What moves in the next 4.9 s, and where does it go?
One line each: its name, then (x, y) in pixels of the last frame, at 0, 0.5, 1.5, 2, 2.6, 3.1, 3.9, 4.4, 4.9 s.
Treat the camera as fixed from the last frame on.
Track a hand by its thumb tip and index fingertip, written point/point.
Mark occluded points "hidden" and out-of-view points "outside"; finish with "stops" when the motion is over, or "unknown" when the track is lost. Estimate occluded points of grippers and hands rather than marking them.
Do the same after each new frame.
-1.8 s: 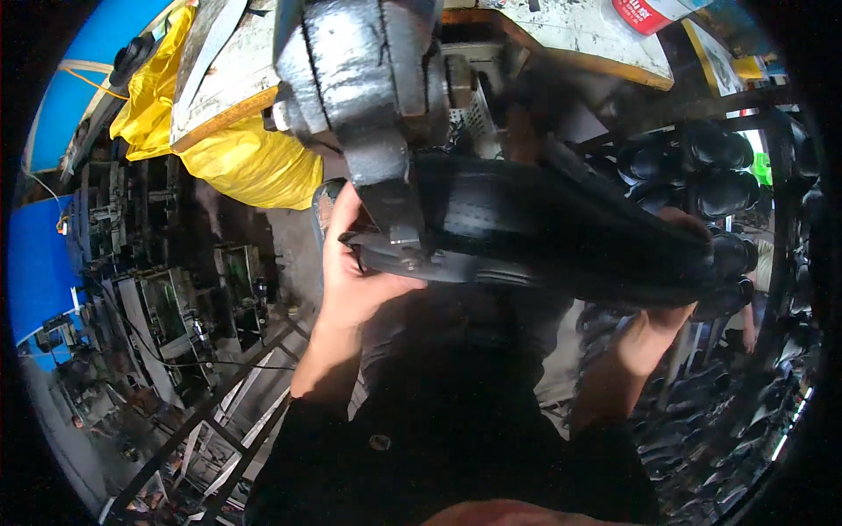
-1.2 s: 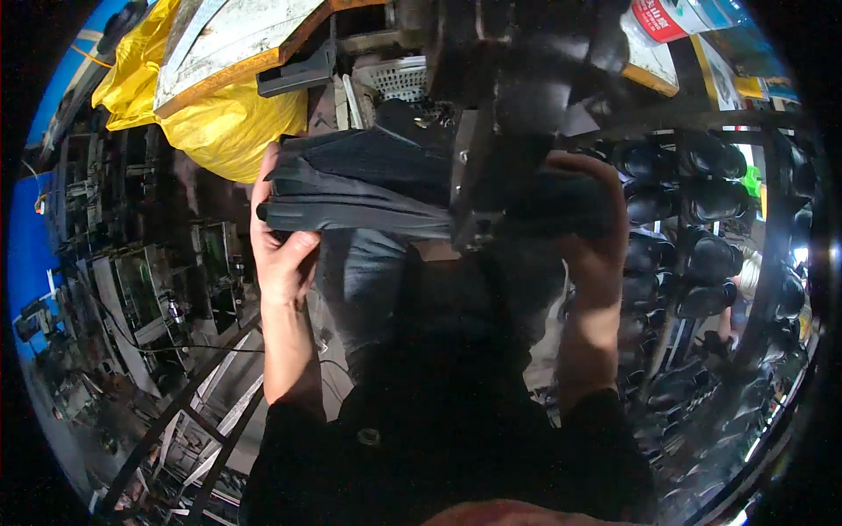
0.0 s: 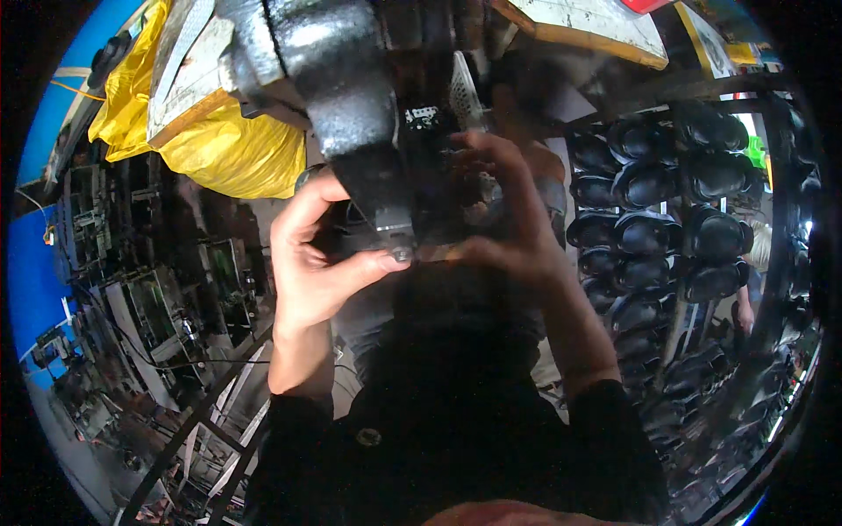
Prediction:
black leather slip-on shoe: (428, 197) (470, 198) (519, 195) (413, 198) (392, 198) (434, 214) (475, 201) (513, 198) (558, 237)
left hand: (405, 262)/(372, 190) (402, 264)/(408, 189) (363, 228)/(369, 163) (272, 237)/(286, 198) (388, 265)/(337, 149) (418, 259)/(372, 152) (446, 268)/(390, 165) (424, 270)/(389, 167) (466, 302)/(439, 247)
right hand: (449, 255)/(472, 139) (510, 232)/(521, 144) (716, 174)/(699, 125) (581, 208)/(607, 140) (436, 263)/(460, 134) (440, 266)/(479, 114) (550, 229)/(559, 175) (614, 246)/(635, 169) (722, 239)/(684, 141)

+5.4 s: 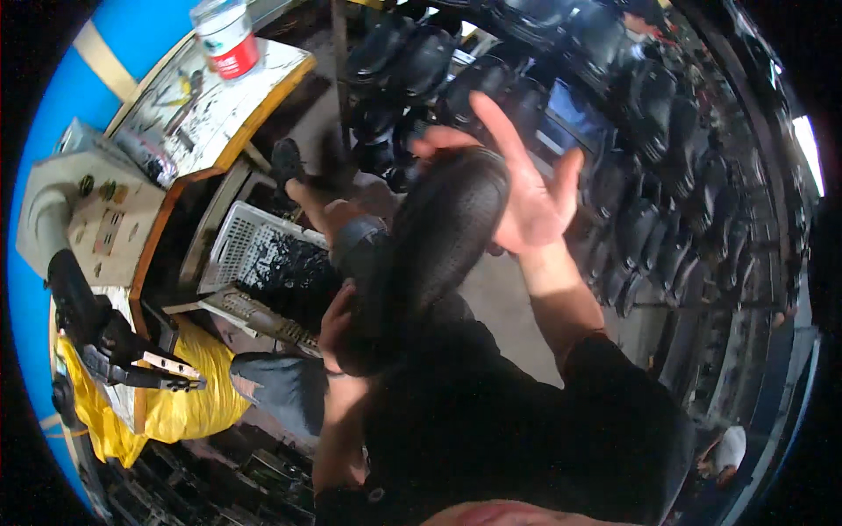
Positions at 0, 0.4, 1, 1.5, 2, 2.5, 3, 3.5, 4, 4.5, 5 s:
black leather slip-on shoe: (421, 256) (577, 247) (563, 150) (563, 150) (563, 150) (533, 197) (281, 341) (280, 291) (272, 279) (254, 273) (262, 334)
black leather slip-on shoe: hidden (631, 183) (609, 181) (635, 205) (435, 271) (328, 268) (226, 253) stops
left hand: (388, 326)/(349, 296) (371, 290)/(380, 283) (277, 315)/(262, 301) (342, 310)/(331, 285) (418, 324)/(392, 267) (359, 325)/(343, 291) (318, 359)/(297, 341) (297, 341)/(254, 316) (288, 330)/(244, 307) (292, 346)/(252, 326) (310, 355)/(290, 338)
right hand: (597, 172)/(474, 101) (608, 282)/(633, 225) (590, 214)/(612, 184) (627, 226)/(656, 219) (530, 237)/(541, 192) (535, 236)/(554, 204) (304, 353)/(256, 310) (346, 253)/(333, 185) (338, 223)/(336, 149) (319, 219)/(298, 145) (310, 332)/(253, 281)

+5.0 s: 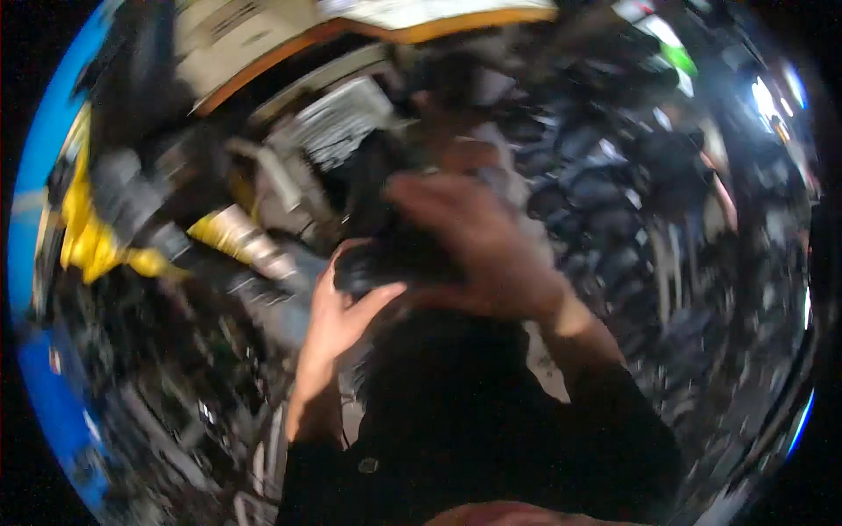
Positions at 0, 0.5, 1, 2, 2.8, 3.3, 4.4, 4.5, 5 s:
black leather slip-on shoe: (401, 263) (701, 329) (709, 258) (659, 268) stops
black leather slip-on shoe: (375, 178) (375, 178) (483, 284) (395, 220) (452, 195) (353, 219) (309, 255) (307, 255) (328, 233)
left hand: (389, 289)/(378, 259) (460, 316)/(481, 272) (413, 298)/(422, 269) (362, 298)/(282, 220) (401, 290)/(283, 185) (300, 304)/(237, 234) (337, 285)/(289, 215) (339, 284)/(299, 227) (345, 294)/(304, 233)
right hand: (432, 278)/(414, 190) (673, 321)/(702, 322) (660, 289)/(681, 282) (534, 193)/(530, 160) (616, 169)/(619, 126) (501, 227)/(525, 113) (348, 272)/(333, 202) (348, 283)/(329, 211) (399, 269)/(390, 170)

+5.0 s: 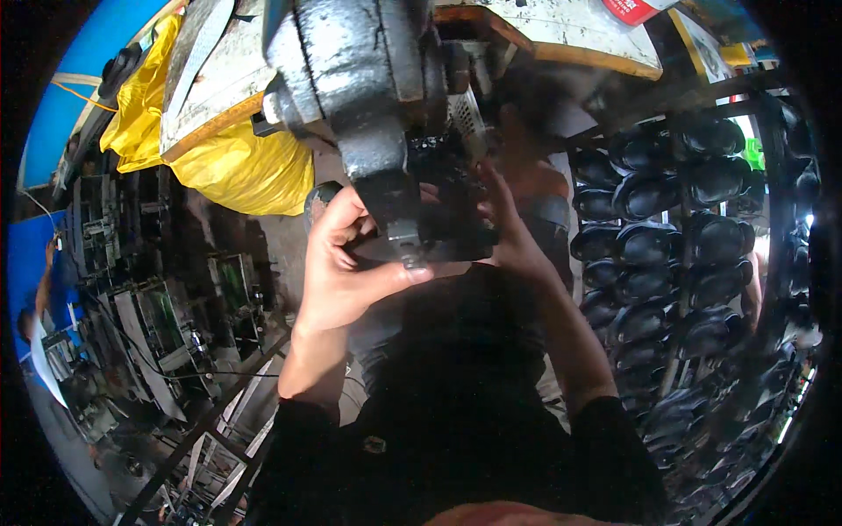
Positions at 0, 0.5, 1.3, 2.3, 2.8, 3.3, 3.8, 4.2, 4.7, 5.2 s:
black leather slip-on shoe: (434, 210) (496, 204) (491, 199) (425, 220) (440, 215) (445, 214) (474, 215) (482, 213) (535, 203) (475, 221)
left hand: (431, 277)/(412, 202) (424, 275)/(397, 184) (343, 243)/(346, 181) (404, 280)/(382, 164) (439, 280)/(391, 179) (421, 278)/(351, 203) (449, 282)/(378, 181) (440, 278)/(366, 185) (410, 272)/(348, 193) (431, 315)/(390, 280)
right hand: (464, 266)/(482, 168) (556, 237)/(578, 151) (596, 247)/(635, 138) (433, 284)/(440, 163) (452, 266)/(482, 173) (494, 258)/(498, 200) (514, 254)/(527, 195) (555, 251)/(572, 190) (636, 269)/(681, 154) (628, 105)/(549, 50)

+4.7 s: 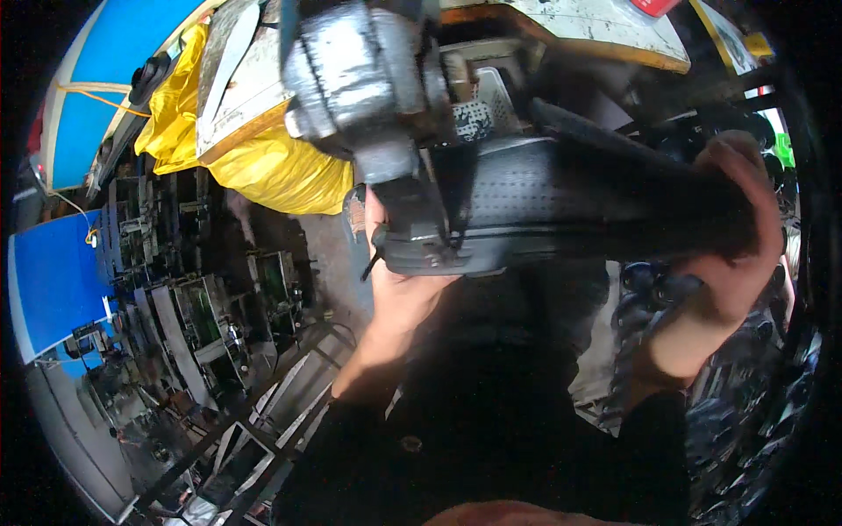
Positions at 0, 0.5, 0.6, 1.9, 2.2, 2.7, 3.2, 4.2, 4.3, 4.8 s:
black leather slip-on shoe: (566, 204) (510, 221) (505, 232) (725, 432) (732, 408) (732, 408) (732, 408) hidden hidden hidden
black leather slip-on shoe: hidden hidden hidden (718, 456) (718, 456) (716, 445) (701, 502) (676, 255) (678, 254) (625, 251)
left hand: (446, 270)/(386, 193) (467, 313)/(426, 278) (457, 318)/(432, 305) (562, 331)/(579, 306) (533, 318)/(548, 294) (555, 315)/(572, 293) (555, 333)/(582, 299) (457, 261)/(482, 152) (456, 261)/(481, 152) (465, 263)/(477, 157)
right hand: (666, 271)/(710, 153) (658, 102)/(577, 47) (650, 95)/(554, 33) (688, 433)/(706, 437) (676, 409)/(710, 414) (692, 451)/(697, 455) (678, 468)/(706, 473) (705, 282)/(717, 233) (717, 285)/(722, 232) (737, 267)/(731, 219)

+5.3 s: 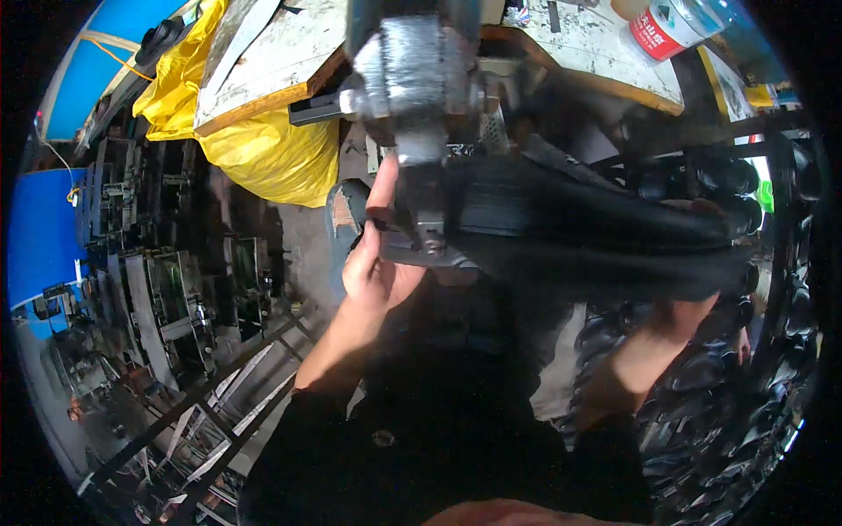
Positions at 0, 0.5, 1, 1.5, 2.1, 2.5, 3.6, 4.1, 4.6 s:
black leather slip-on shoe: (553, 230) (406, 218) (360, 215) (418, 237) (460, 221) (523, 208) (386, 219) (376, 222) (432, 232)
left hand: (362, 227)/(398, 163) (282, 219)/(307, 173) (296, 277)/(238, 188) (440, 265)/(433, 198) (436, 278)/(434, 191) (436, 268)/(425, 190) (267, 261)/(281, 224) (416, 276)/(385, 153) (429, 271)/(408, 162)
right hand: (672, 264)/(695, 199) (553, 248)/(578, 179) (470, 256)/(503, 183) (459, 271)/(481, 187) (475, 273)/(498, 192) (578, 254)/(612, 182) (510, 279)/(554, 160) (465, 272)/(490, 162) (446, 293)/(465, 156)

